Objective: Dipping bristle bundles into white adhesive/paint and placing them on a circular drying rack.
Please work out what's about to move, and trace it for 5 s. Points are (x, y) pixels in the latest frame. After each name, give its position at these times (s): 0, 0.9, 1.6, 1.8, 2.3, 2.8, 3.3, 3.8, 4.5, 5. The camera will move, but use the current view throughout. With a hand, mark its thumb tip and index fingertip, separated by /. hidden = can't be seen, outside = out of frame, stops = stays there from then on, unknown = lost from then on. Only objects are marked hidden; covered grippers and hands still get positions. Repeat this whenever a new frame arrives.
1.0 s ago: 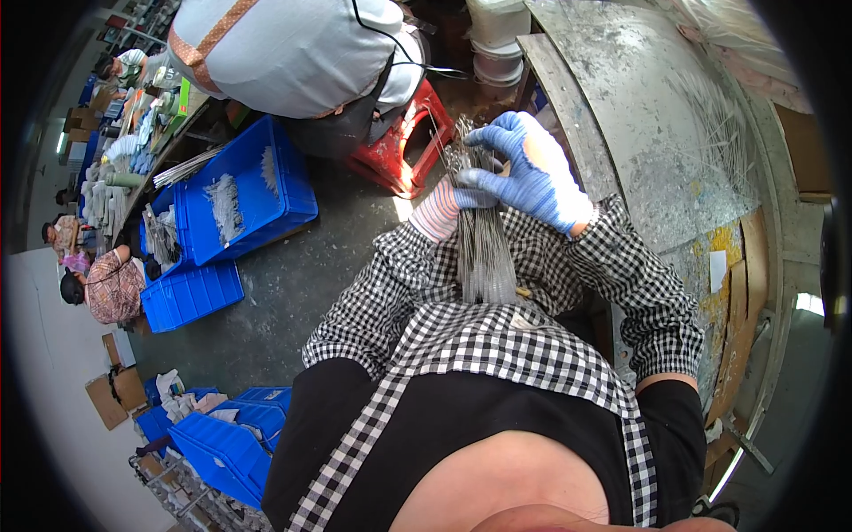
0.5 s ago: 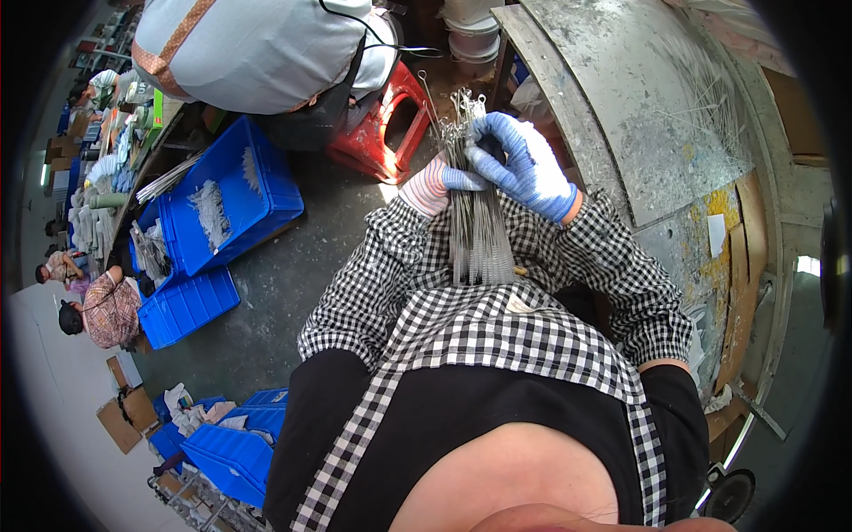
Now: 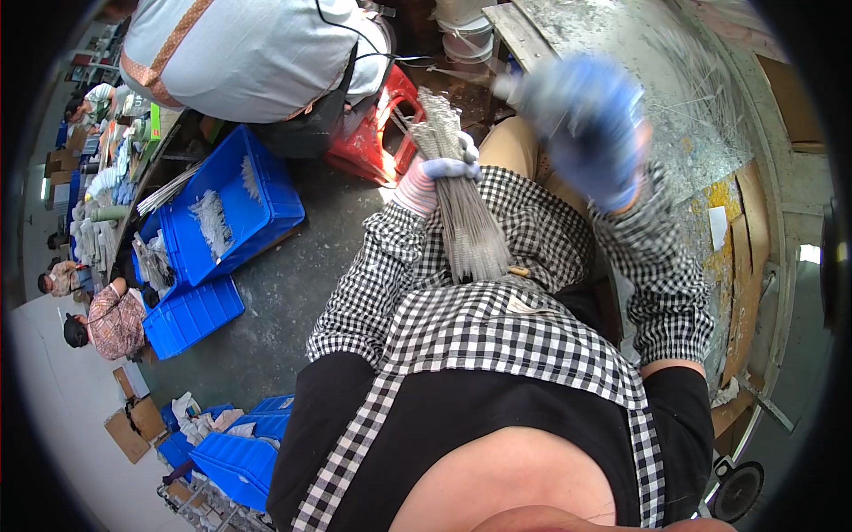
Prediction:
bundle of thin grey wire brushes: (459, 197) (414, 251) (411, 275) (419, 279) (415, 282) (422, 275) (417, 278) (418, 273) (406, 279) (415, 259)
left hand: (460, 168)/(469, 144) (407, 213)/(401, 185) (410, 238)/(388, 204) (420, 231)/(407, 195) (417, 241)/(408, 209) (424, 228)/(406, 192) (430, 229)/(420, 189) (420, 212)/(393, 167) (414, 228)/(403, 182) (433, 210)/(426, 165)
right hand: (531, 117)/(517, 99) (146, 396)/(66, 418) (322, 236)/(314, 232) (325, 236)/(306, 234) (336, 242)/(318, 236) (366, 248)/(347, 248) (333, 275)/(339, 265) (337, 272)/(335, 265) (321, 263)/(316, 261) (343, 217)/(333, 215)

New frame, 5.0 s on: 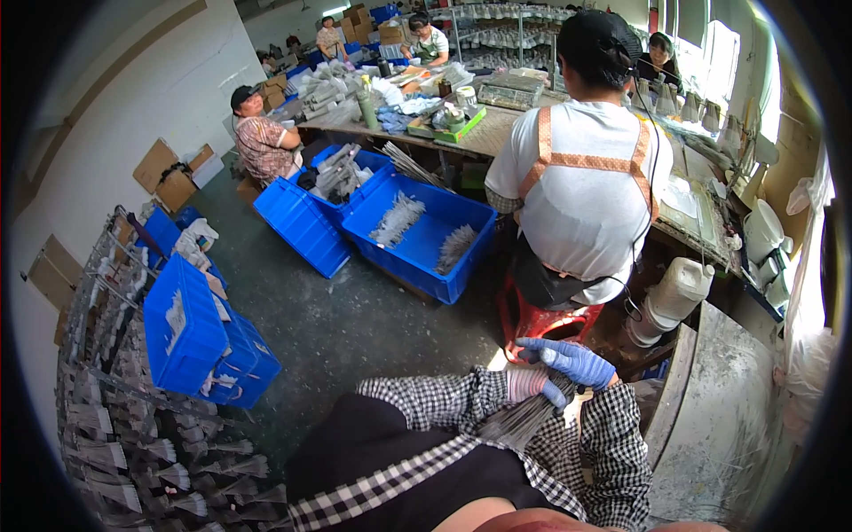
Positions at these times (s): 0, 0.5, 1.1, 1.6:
bundle of thin grey wire brushes: (531, 412) (561, 431) (552, 429) (552, 438)
left hand: (566, 400)/(587, 376) (586, 454)/(603, 450) (582, 437)/(607, 418) (582, 450)/(603, 436)
right hand: (546, 354)/(526, 343) (599, 380)/(585, 361) (605, 368)/(578, 341) (604, 395)/(595, 352)

